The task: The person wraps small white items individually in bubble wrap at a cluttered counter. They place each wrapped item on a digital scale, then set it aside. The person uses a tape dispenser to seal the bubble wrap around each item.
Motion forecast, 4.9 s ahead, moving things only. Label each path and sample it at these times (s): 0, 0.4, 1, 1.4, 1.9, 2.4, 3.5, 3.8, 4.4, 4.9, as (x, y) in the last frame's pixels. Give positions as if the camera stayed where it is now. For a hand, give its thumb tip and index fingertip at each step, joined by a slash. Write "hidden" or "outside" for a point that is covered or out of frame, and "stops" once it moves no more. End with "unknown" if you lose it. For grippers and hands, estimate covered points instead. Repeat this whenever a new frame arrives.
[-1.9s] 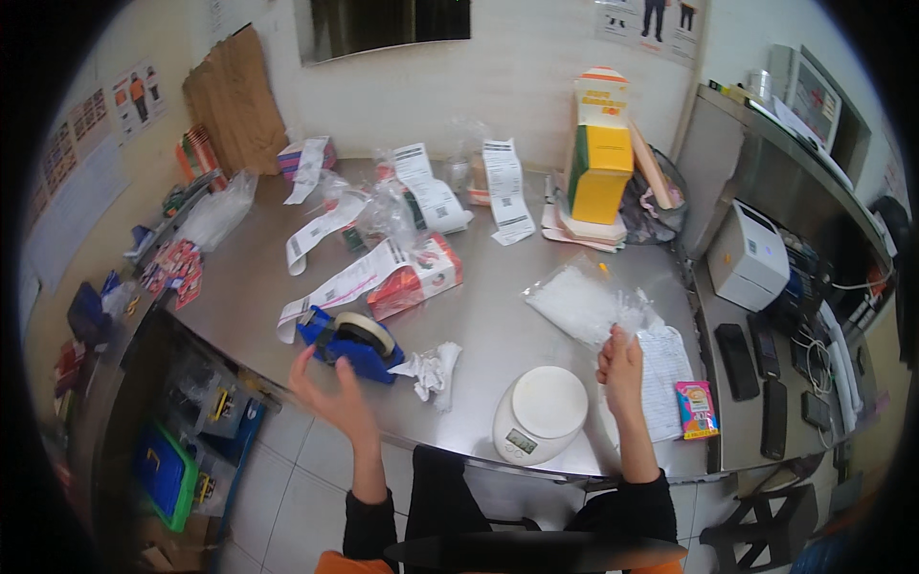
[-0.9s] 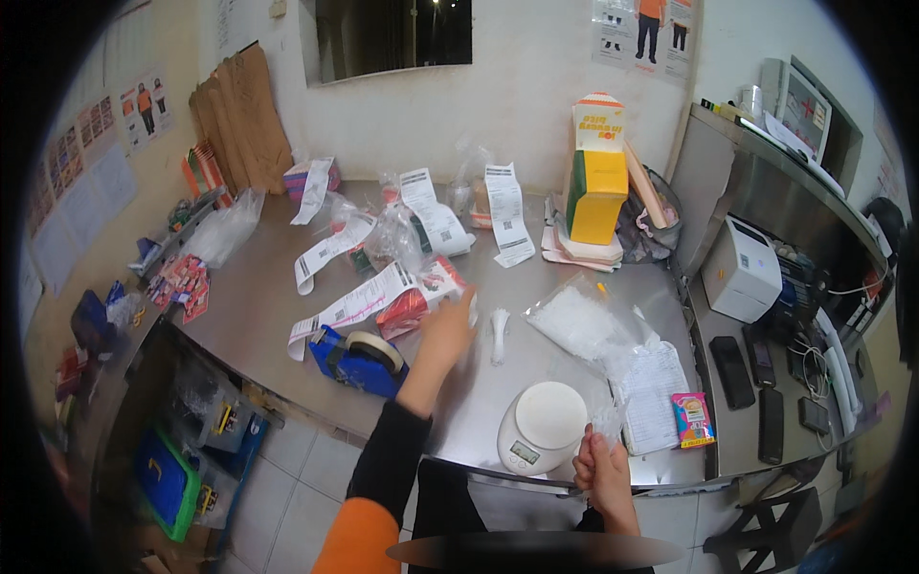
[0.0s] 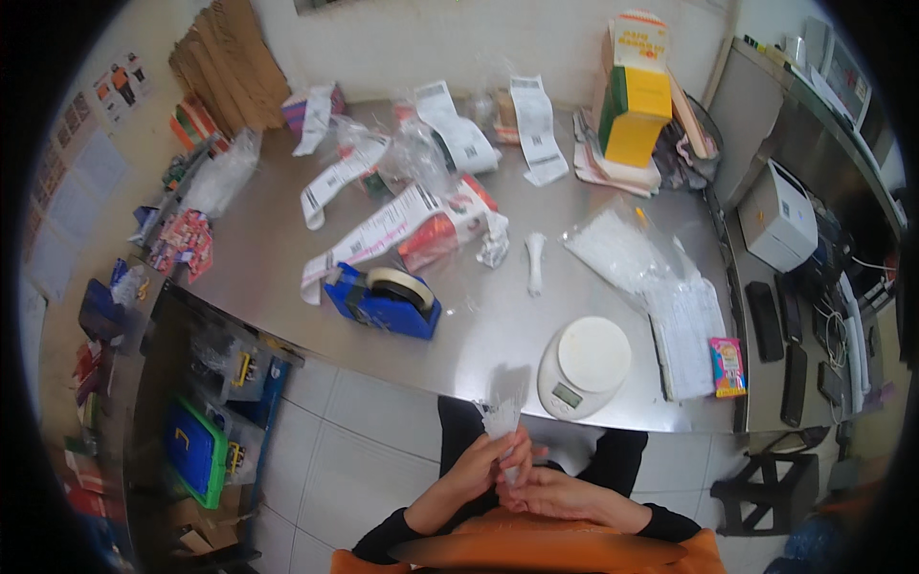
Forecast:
bundle of white sticks: (505, 436) (554, 489) (553, 495) (492, 456) (333, 375) (416, 398) (418, 388) (421, 385) (421, 385) (381, 424)
blue tape dispenser: (385, 301) (385, 301) (385, 301) (385, 301) (438, 325) (450, 323) (450, 317) (450, 317) (453, 322) (461, 324)
left hand: (517, 430)/(518, 451) (571, 505)/(551, 516) (571, 502)/(561, 521) (507, 446)/(496, 478) (347, 357)/(362, 362) (441, 380)/(442, 376) (445, 384)/(466, 373) (444, 379)/(472, 370) (457, 377)/(459, 377) (430, 406)/(432, 406)
right hand: (511, 494)/(495, 484) (602, 434)/(569, 428) (518, 470)/(488, 483) (435, 348)/(444, 275) (479, 319)/(444, 253) (476, 354)/(476, 333) (453, 351)/(458, 359) (468, 495)/(478, 492) (479, 480)/(482, 474) (498, 467)/(499, 440)

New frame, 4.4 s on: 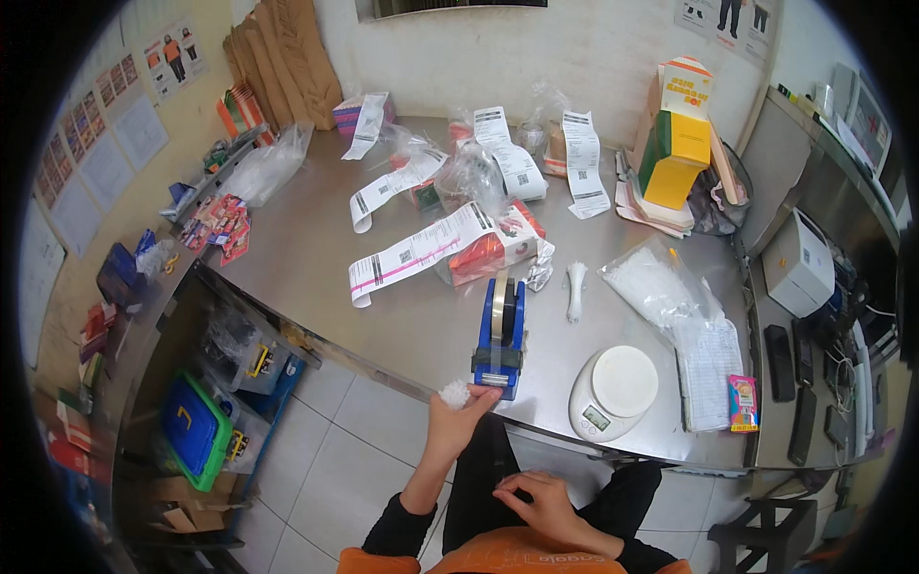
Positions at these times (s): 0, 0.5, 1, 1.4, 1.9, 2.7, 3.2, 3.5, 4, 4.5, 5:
bundle of white sticks: (457, 396) (416, 428) (446, 411) (507, 397) (546, 420) (593, 388) (575, 375) (564, 369) (604, 461) (591, 381) (563, 268)
blue tape dispenser: (498, 337) (523, 349) stops
left hand: (494, 391)/(495, 392) (467, 415)/(468, 415) (498, 413)/(488, 383) (542, 409)/(516, 335) (562, 421)/(558, 344) (595, 413)/(587, 371) (554, 362)/(563, 386) (547, 355)/(551, 384) (590, 454)/(579, 445) (588, 457)/(582, 443) (526, 282)/(540, 256)
right hand: (500, 494)/(503, 488) (517, 484)/(521, 458) (529, 435)/(524, 427) (546, 451)/(543, 441) (556, 432)/(565, 409) (575, 405)/(568, 393) (566, 389)/(558, 369) (577, 400)/(573, 388) (612, 433)/(603, 429) (632, 431)/(623, 419) (639, 381)/(628, 330)

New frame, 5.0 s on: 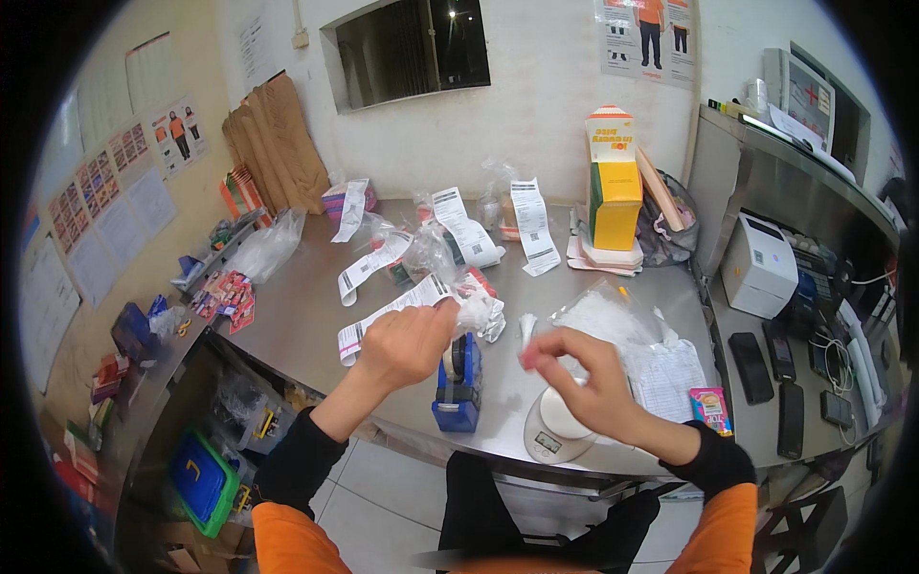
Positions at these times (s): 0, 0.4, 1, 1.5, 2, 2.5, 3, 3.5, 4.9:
bundle of white sticks: (471, 311) (489, 334) (504, 340) (536, 380) (522, 343) (539, 382) (539, 372) (542, 398) (543, 392)
left hand: (445, 325)/(450, 304) (463, 340)/(471, 318) (484, 338)/(487, 340) (527, 370)/(541, 375) (512, 363)/(505, 360) (523, 397)/(527, 419) (531, 393)/(540, 393) (515, 412)/(514, 444) (537, 422)/(533, 443)
right hand: (528, 385)/(516, 348) (483, 367)/(470, 360) (504, 373)/(500, 362) (532, 397)/(520, 381) (534, 368)/(534, 372) (542, 397)/(535, 386) (546, 384)/(540, 386) (541, 415)/(520, 403) (539, 409)/(541, 415)

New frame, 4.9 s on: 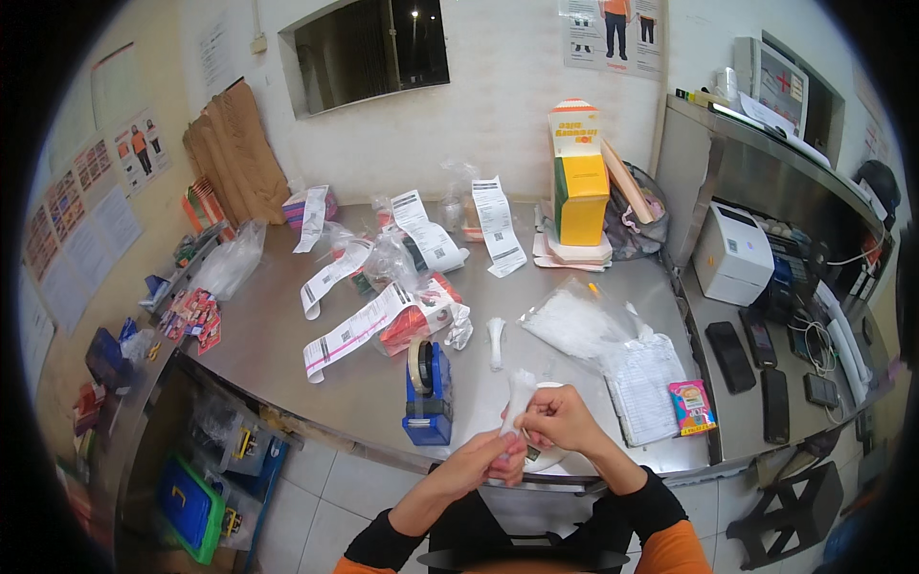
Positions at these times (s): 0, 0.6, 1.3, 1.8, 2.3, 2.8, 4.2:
bundle of white sticks: (515, 402) (550, 428) (585, 469) (683, 279) (664, 304) (657, 290) (639, 301)
taped bundle of white sticks: (495, 343) (495, 343) (495, 343) (488, 333) (525, 319) (651, 281) (623, 299)
taped bundle of white sticks: (638, 321) (638, 321) (638, 321) (638, 321) (657, 304) (682, 290) (640, 294)
left hand: (512, 434)/(510, 455) (552, 458)/(562, 469) (571, 479)/(570, 462) (493, 348)/(477, 343) (526, 327)/(537, 320) (649, 300)/(642, 288) (533, 339)/(533, 329)
right hand: (513, 420)/(516, 425) (556, 449)/(554, 422) (576, 468)/(570, 456) (666, 291)/(668, 291) (655, 309)/(655, 316) (663, 290)/(651, 285) (649, 362)/(640, 359)

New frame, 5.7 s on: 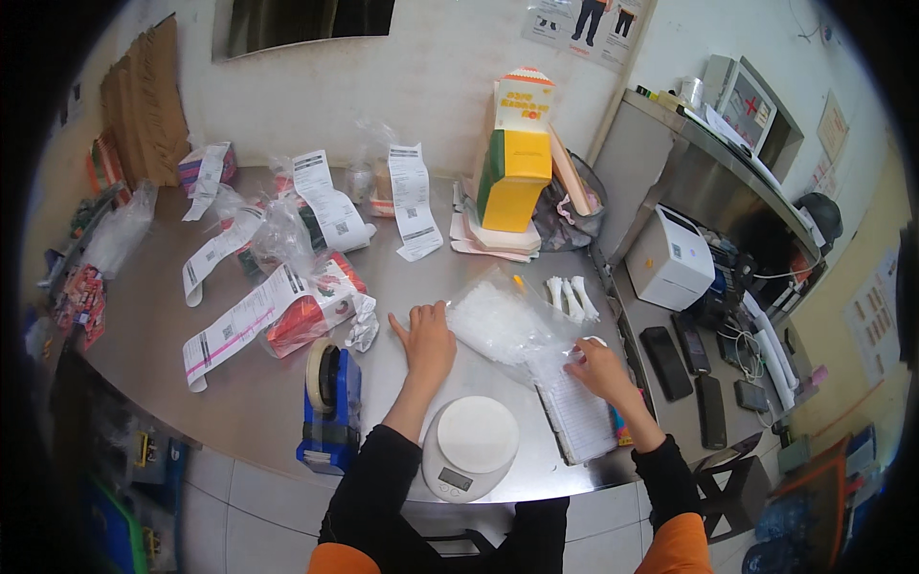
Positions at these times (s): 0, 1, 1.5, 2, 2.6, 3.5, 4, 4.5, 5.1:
bunch of loose white sticks: hidden hidden hidden hidden (553, 336) (623, 337) (554, 349) (645, 304) (648, 324)
left hand: (445, 333)/(441, 308) (440, 335)/(438, 310) (441, 331)/(441, 310) (480, 342)/(497, 320) (484, 350)/(502, 332) (529, 380)/(538, 355) (582, 273)/(601, 283) (525, 335)/(552, 336) (538, 368)/(573, 355)
right hand: (573, 363)/(571, 351) (590, 372)/(578, 361) (513, 308)/(526, 314) (521, 311)/(530, 306) (544, 313)/(535, 322) (618, 341)/(608, 350) (544, 365)/(533, 356) (628, 300)/(616, 325) (614, 313)/(604, 336)

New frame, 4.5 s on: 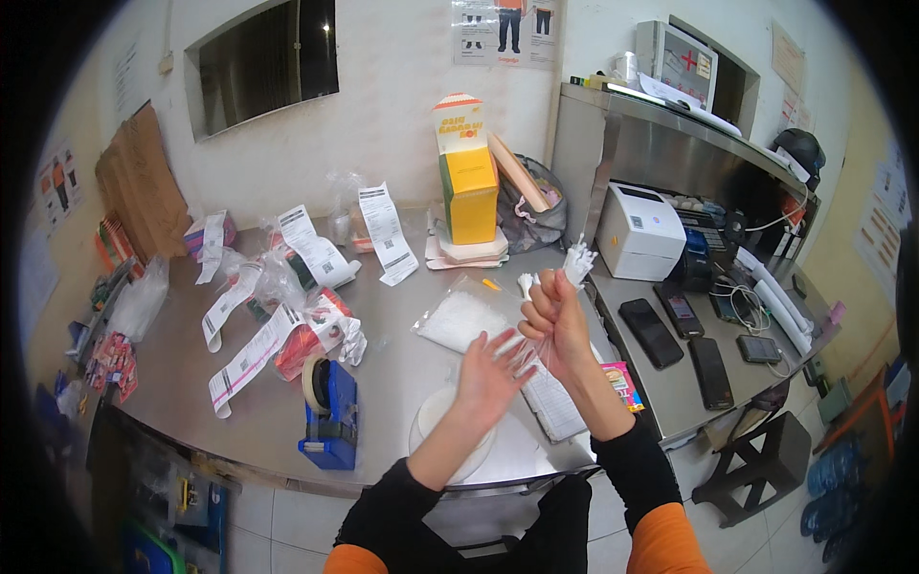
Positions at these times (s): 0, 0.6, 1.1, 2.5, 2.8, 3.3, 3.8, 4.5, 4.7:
bunch of loose white sticks: (573, 273) (571, 289) (533, 336) (521, 537) outside (466, 540) (415, 512) (424, 460) (419, 412)
left hand: (480, 325)/(510, 323) (497, 353)/(532, 337) (470, 339)/(495, 317) (533, 547)/(521, 563) outside (472, 520)/(483, 536) (424, 494)/(445, 507) (419, 436)/(440, 459) (419, 393)/(438, 406)
right hand: (555, 273)/(550, 299) (533, 285)/(532, 308) (493, 349)/(508, 351) (483, 481)/(456, 506) (475, 538)/(456, 568) (485, 561)/(469, 541) (449, 549)/(444, 540) (449, 468)/(447, 439) (444, 430)/(445, 415)

